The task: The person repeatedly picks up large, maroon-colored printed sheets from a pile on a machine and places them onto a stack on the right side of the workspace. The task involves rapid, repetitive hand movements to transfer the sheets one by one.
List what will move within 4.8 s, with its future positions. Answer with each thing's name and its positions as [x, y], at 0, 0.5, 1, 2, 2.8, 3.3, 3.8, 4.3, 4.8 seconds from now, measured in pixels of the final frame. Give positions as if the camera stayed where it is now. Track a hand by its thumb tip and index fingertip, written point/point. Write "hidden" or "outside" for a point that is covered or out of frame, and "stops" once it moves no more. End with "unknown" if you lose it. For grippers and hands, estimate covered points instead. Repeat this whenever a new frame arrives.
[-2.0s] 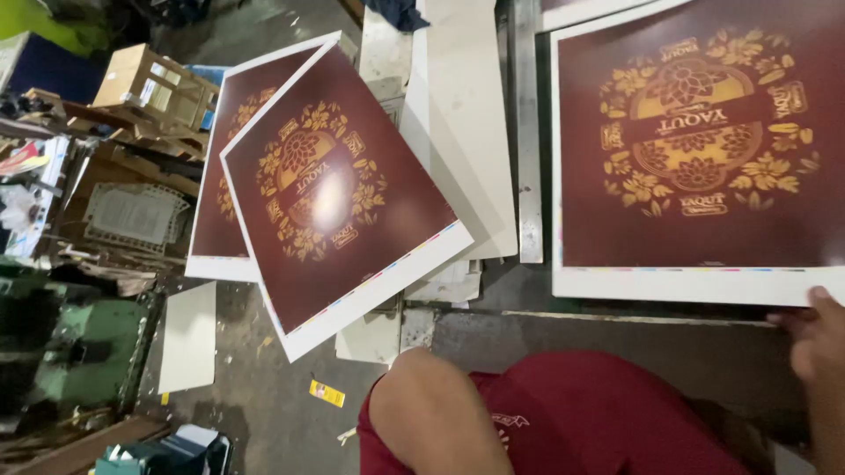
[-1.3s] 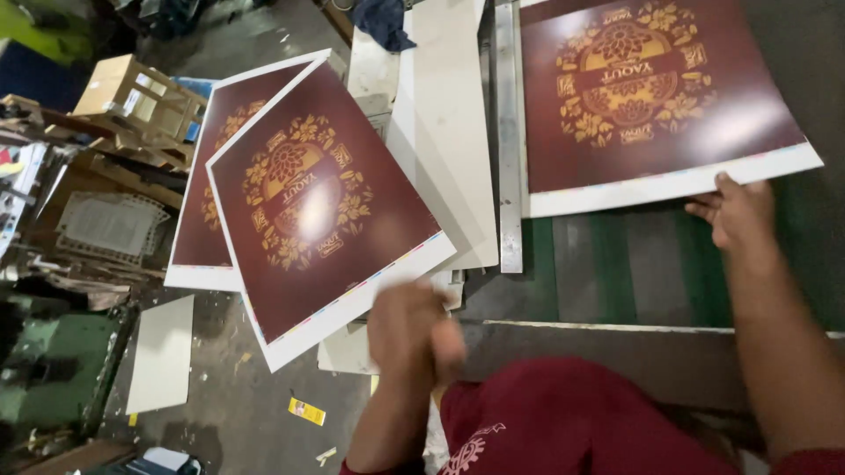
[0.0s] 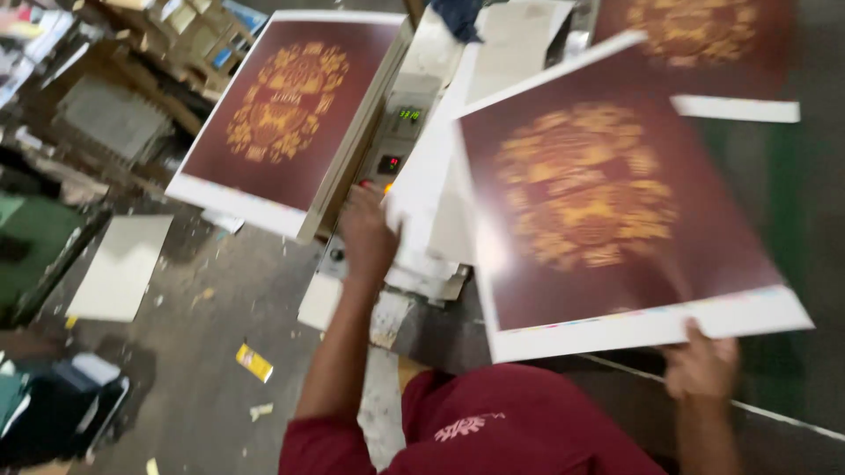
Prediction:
maroon printed sheet: [590, 191] [697, 200] [697, 125] [682, 72] hidden hidden hidden hidden hidden
maroon printed sheet: [285, 106] [290, 93] [301, 94] [435, 152] [689, 160] [696, 81] [696, 81] [696, 81] hidden
maroon printed sheet: hidden hidden hidden [286, 99] [306, 100] [319, 125] [444, 184] [612, 191] [685, 202]
left hand: [404, 221]/[374, 191] [301, 211]/[292, 206] [311, 219]/[288, 215] [574, 260]/[556, 252] [319, 224]/[299, 224] [352, 219]/[345, 233] [596, 287]/[571, 282] [338, 193]/[306, 179] [307, 219]/[282, 224]
right hand: [689, 320]/[702, 306] [764, 352]/[790, 346] [738, 235]/[738, 227] [515, 304]/[519, 278] [721, 322]/[730, 308] [689, 262]/[705, 254] [549, 315]/[549, 311] [696, 334]/[703, 317] [739, 357]/[756, 347]

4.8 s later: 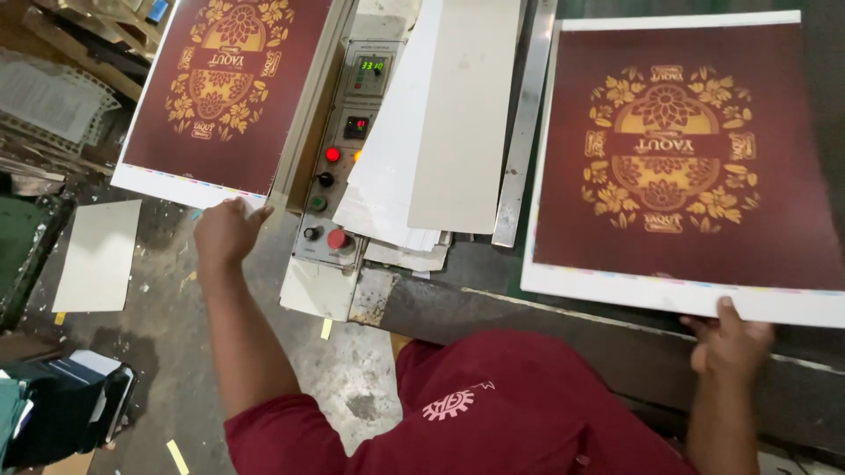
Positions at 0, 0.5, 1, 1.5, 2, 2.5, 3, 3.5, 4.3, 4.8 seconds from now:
maroon printed sheet: [669, 150] [667, 63] outside outside outside hidden hidden hidden hidden hidden
maroon printed sheet: [224, 66] [227, 73] [318, 107] [490, 140] [665, 143] [662, 85] outside stops
maroon printed sheet: hidden hidden [195, 76] [195, 76] [195, 76] [210, 74] [216, 71] [218, 71] [660, 116] [679, 75]
maroon printed sheet: hidden hidden hidden hidden hidden hidden hidden [293, 87] [292, 109] [281, 105]
left hand: [269, 207]/[243, 216] [245, 195]/[238, 209] [422, 210]/[413, 216] [492, 211]/[480, 206] [284, 198]/[240, 194] [254, 199]/[252, 208] [250, 161]/[242, 173] [259, 132]/[256, 136] [435, 221]/[406, 165] [361, 220]/[355, 210]
right hand: [721, 295]/[737, 283] [706, 186]/[705, 180] [562, 259]/[559, 238] [604, 258]/[602, 247] [715, 300]/[727, 283] [709, 214]/[708, 204] [630, 257]/[630, 239] [581, 251]/[575, 236] [704, 262]/[711, 253] [715, 191]/[721, 181]

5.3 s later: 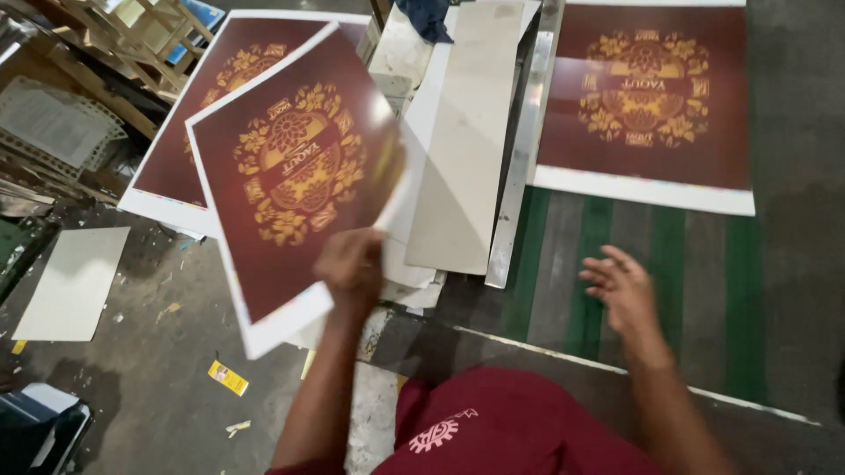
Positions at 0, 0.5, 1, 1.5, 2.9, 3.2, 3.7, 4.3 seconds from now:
maroon printed sheet: [298, 164] [474, 183] [631, 200] [644, 177] [658, 44] [658, 44] hidden hidden
maroon printed sheet: [198, 106] [198, 106] [198, 106] [265, 97] [493, 183] [629, 180] [665, 156] [707, 71]
left hand: [381, 235]/[379, 238] [493, 274]/[487, 258] [277, 223]/[229, 217] [269, 226]/[243, 243] [496, 259]/[490, 251] [328, 219]/[299, 199] [275, 224]/[252, 229] [255, 206]/[250, 219]
right hand: [606, 262]/[605, 248] [604, 289]/[605, 272] [727, 348]/[743, 331] [718, 312]/[732, 301] [587, 307]/[585, 303] [676, 334]/[685, 323] [711, 305]/[721, 293] [693, 238]/[699, 236]

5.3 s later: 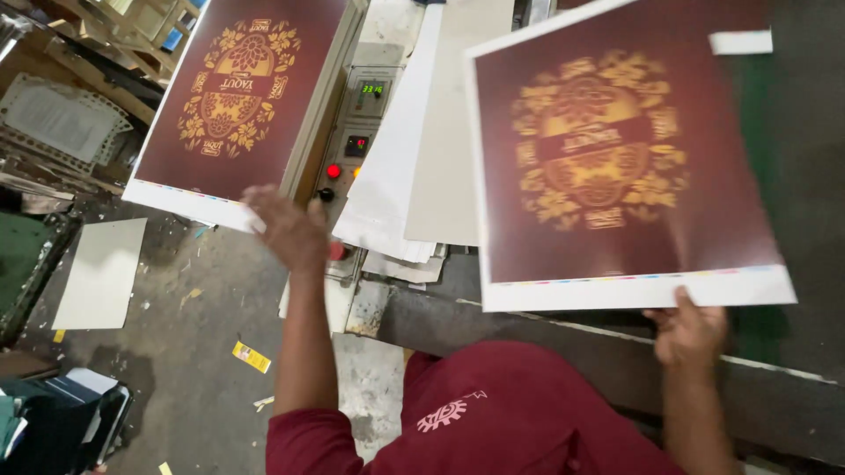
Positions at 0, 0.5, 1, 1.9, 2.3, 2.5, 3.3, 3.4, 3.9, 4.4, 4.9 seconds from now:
maroon printed sheet: [598, 142] [654, 151] [653, 77] [659, 12] [659, 12] [659, 12] hidden hidden hidden hidden hidden
maroon printed sheet: [236, 87] [235, 84] [235, 92] [436, 166] [551, 147] [594, 148] [651, 135] [652, 125] [654, 2] outside outside
maroon printed sheet: hidden hidden hidden [228, 92] [228, 92] [228, 92] [233, 88] [232, 91] [242, 78] [238, 54] [406, 82]
left hand: [321, 204]/[273, 186] [266, 217]/[248, 221] [244, 211]/[239, 226] [566, 292]/[550, 267] [379, 202]/[357, 184] [331, 202]/[288, 185] [272, 213]/[256, 216] [270, 214]/[257, 221] [271, 221]/[262, 229] [265, 214]/[268, 222] [548, 225]/[535, 214]
right hand: [678, 286]/[684, 277] [716, 294]/[727, 284] [695, 201]/[694, 193] [551, 295]/[549, 292] [644, 282]/[642, 275] [679, 288]/[680, 280] [709, 282]/[715, 268] [714, 271]/[722, 258] [730, 133]/[735, 125] [673, 89]/[677, 97] [519, 253]/[521, 245]

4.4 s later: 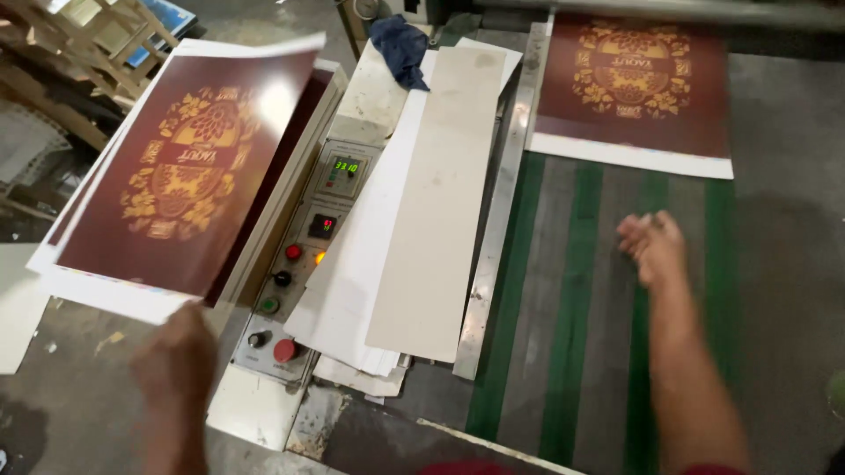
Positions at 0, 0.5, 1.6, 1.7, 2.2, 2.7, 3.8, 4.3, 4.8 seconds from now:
maroon printed sheet: [191, 161] [378, 231] [642, 133] [642, 119] [628, 71] [628, 71] hidden hidden hidden
maroon printed sheet: [288, 158] [288, 158] [205, 158] [208, 162] [280, 207] [526, 208] [641, 106] [643, 42] [643, 42]
maroon printed sheet: hidden hidden hidden hidden [114, 197] [114, 197] [221, 134] [305, 150] [522, 195]
left hand: [201, 315]/[204, 323] [517, 379]/[504, 365] [203, 305]/[200, 308] [198, 305]/[196, 309] [394, 333]/[391, 339] [399, 319]/[397, 301] [221, 286]/[216, 293] [386, 290]/[382, 302] [425, 282]/[418, 268]
right hand: [642, 217]/[645, 222] [483, 369]/[486, 359] [684, 233]/[687, 226] [681, 211]/[679, 207] [494, 340]/[492, 310] [609, 355]/[615, 338] [681, 209]/[678, 206] [532, 292]/[530, 275] [613, 320]/[615, 304]

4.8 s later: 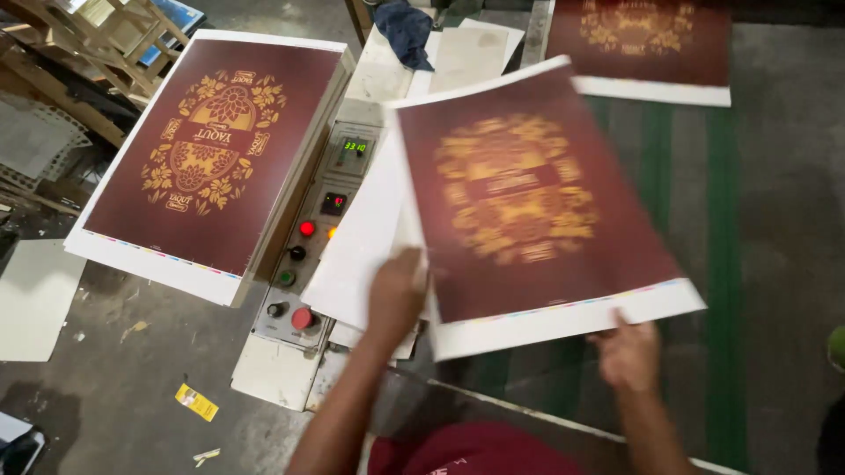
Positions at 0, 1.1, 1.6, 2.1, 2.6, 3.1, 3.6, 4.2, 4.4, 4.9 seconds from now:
maroon printed sheet: [515, 189] [701, 89] [701, 89] [701, 89] hidden hidden hidden hidden hidden hidden
maroon printed sheet: [213, 141] [248, 147] [512, 225] [700, 229] [710, 205] [726, 121] [726, 121] [726, 121] hidden hidden
maroon printed sheet: hidden [347, 201] [347, 201] [347, 201] [343, 199] [403, 235] [554, 257] [698, 270] [694, 257] [665, 177]
maroon printed sheet: hidden hidden [299, 195] [299, 195] [299, 195] [299, 195] [299, 195] [299, 195] [290, 197] [208, 326]
left hand: [426, 275]/[419, 261] [229, 261]/[212, 270] [513, 295]/[507, 295] [369, 281]/[332, 254] [324, 285]/[318, 300] [383, 312]/[383, 310] [549, 351]/[548, 324] [273, 264]/[237, 253] [261, 268]/[244, 258] [228, 262]/[224, 275]
right hand: [616, 310]/[618, 294] [647, 284]/[657, 272] [484, 349]/[484, 315] [682, 354]/[688, 343] [692, 324]/[699, 315] [632, 290]/[639, 278] [531, 349]/[528, 335] [700, 390]/[709, 379] [688, 367]/[695, 357] [671, 303]/[666, 306]

